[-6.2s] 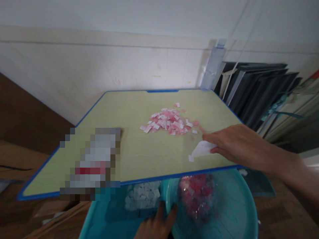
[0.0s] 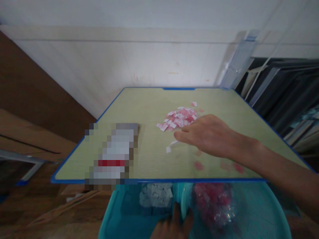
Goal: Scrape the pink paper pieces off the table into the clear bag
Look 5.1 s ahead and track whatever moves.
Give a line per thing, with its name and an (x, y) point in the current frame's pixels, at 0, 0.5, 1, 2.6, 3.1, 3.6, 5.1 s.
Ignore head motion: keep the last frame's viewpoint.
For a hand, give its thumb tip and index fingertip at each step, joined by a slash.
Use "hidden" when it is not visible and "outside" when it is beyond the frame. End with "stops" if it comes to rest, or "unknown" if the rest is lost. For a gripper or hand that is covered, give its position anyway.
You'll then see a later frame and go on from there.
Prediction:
white plastic scraper card: (175, 142) (153, 169) (163, 152) (249, 138) (243, 146) (213, 151) (229, 177)
small white paper piece: (168, 149) (150, 179) (146, 182) hidden hidden hidden hidden
small bunch of pink paper pieces: (218, 165) (218, 165) (218, 165) (218, 165) (218, 165) (218, 168) (206, 187)
right hand: (186, 134)/(184, 138) (164, 159)/(167, 164) (175, 144)/(177, 148) (249, 137)/(248, 128) (236, 142)/(232, 136) (209, 153)/(194, 136) (241, 171)/(242, 178)

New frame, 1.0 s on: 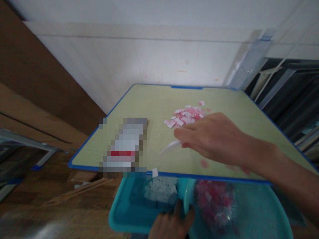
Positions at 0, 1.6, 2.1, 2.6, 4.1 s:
white plastic scraper card: (172, 146) (257, 141) (250, 147) (219, 150) (235, 176)
small bunch of pink paper pieces: (223, 165) (223, 165) (223, 165) (224, 168) (210, 184)
left hand: (175, 229)/(192, 210) (171, 220)/(189, 206) unknown
right hand: (184, 140)/(186, 143) (257, 139)/(256, 130) (243, 143)/(239, 137) (215, 152)/(200, 134) (248, 171)/(248, 178)

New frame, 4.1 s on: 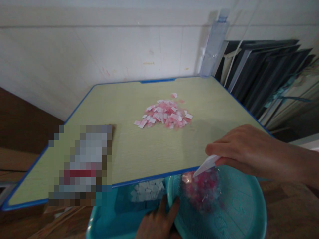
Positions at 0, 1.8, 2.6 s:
white plastic scraper card: (207, 164) (205, 111) (216, 151)
small pink paper piece: hidden (195, 117) (204, 157)
right hand: (218, 157)/(218, 163) (211, 109)/(212, 111) (233, 147)/(228, 154)

